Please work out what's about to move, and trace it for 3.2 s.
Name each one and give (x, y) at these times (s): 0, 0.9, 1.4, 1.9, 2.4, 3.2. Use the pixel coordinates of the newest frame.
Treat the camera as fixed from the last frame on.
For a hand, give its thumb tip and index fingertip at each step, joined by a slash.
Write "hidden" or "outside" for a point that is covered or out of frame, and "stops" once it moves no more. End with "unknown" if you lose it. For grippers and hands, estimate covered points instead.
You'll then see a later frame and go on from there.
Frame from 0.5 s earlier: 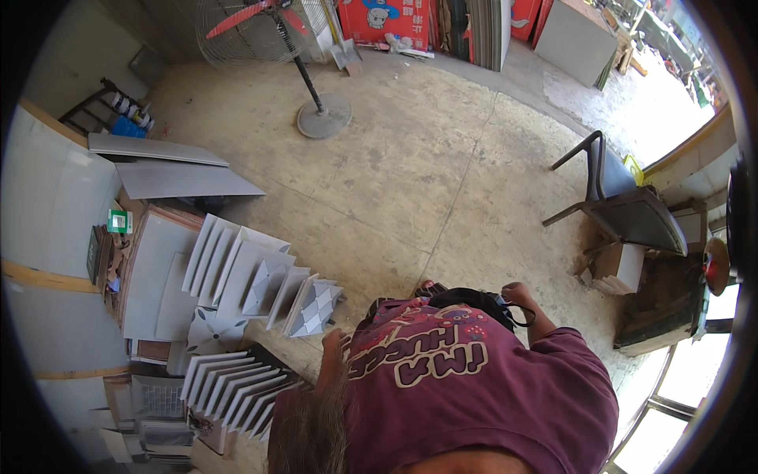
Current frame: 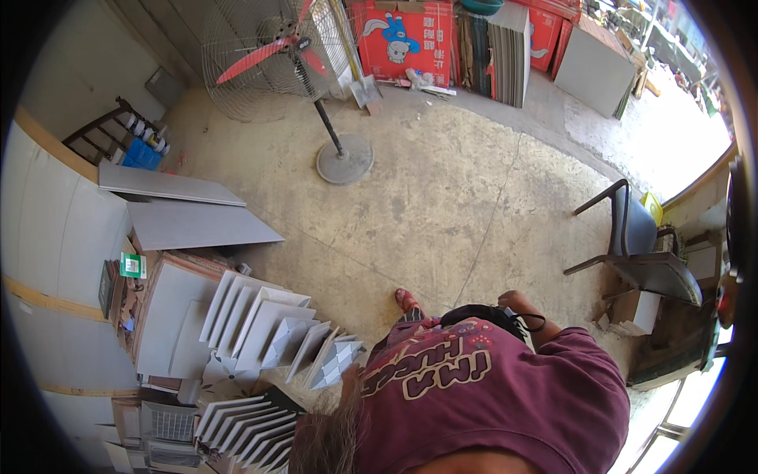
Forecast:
left hand: (365, 361)/(364, 359) (350, 292)/(351, 293) (360, 265)/(357, 271) (350, 233)/(349, 238) (352, 226)/(352, 230) (355, 203)/(358, 210)
right hand: (503, 305)/(503, 303) (494, 233)/(493, 232) (453, 156)/(453, 159) (376, 43)/(374, 38) outside outside

